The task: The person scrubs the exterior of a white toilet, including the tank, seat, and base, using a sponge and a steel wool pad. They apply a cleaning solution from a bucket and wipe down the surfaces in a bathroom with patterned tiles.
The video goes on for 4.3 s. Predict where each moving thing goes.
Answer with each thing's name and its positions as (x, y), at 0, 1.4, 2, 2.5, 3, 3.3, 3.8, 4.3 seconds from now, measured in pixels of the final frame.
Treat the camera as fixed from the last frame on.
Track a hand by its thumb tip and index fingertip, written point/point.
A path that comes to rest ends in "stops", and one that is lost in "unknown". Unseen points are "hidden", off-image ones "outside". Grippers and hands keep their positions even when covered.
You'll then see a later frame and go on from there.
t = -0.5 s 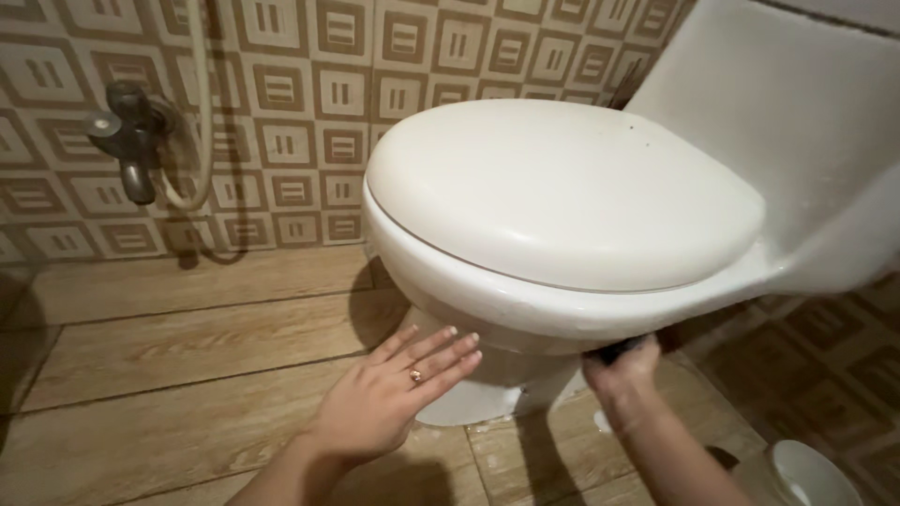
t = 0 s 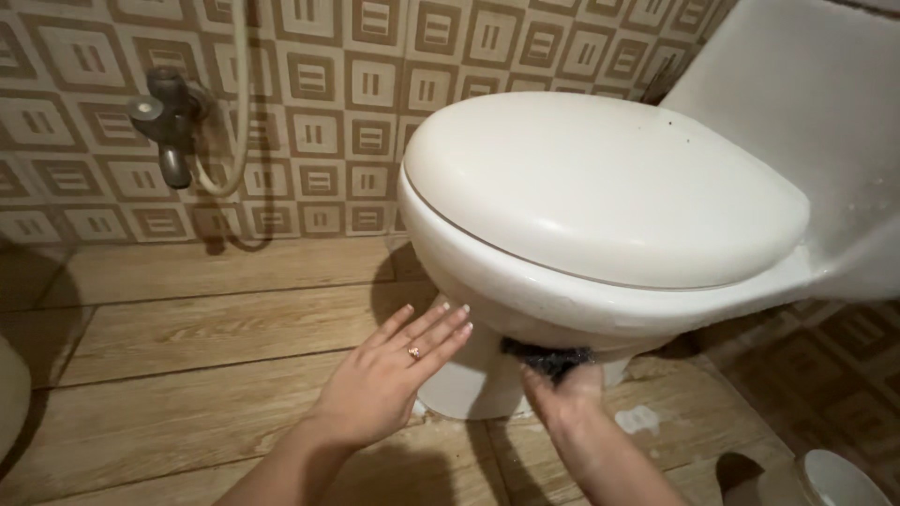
dark steel wool pad: (547, 357) (542, 363) (531, 389) (522, 371) (473, 390) (463, 312) hidden hidden
left hand: (407, 389)/(465, 326) (419, 397)/(454, 334) (388, 381)/(440, 333) (366, 377)/(425, 328) (339, 374)/(397, 330) (330, 368)/(381, 321) (311, 367)/(368, 318) (311, 376)/(358, 326)
right hand: (588, 331)/(555, 313) (564, 333)/(560, 320) (517, 393)/(544, 374) (510, 370)/(546, 360) (458, 414)/(465, 376) (454, 368)/(441, 324) (414, 347)/(404, 308) (401, 375)/(400, 340)

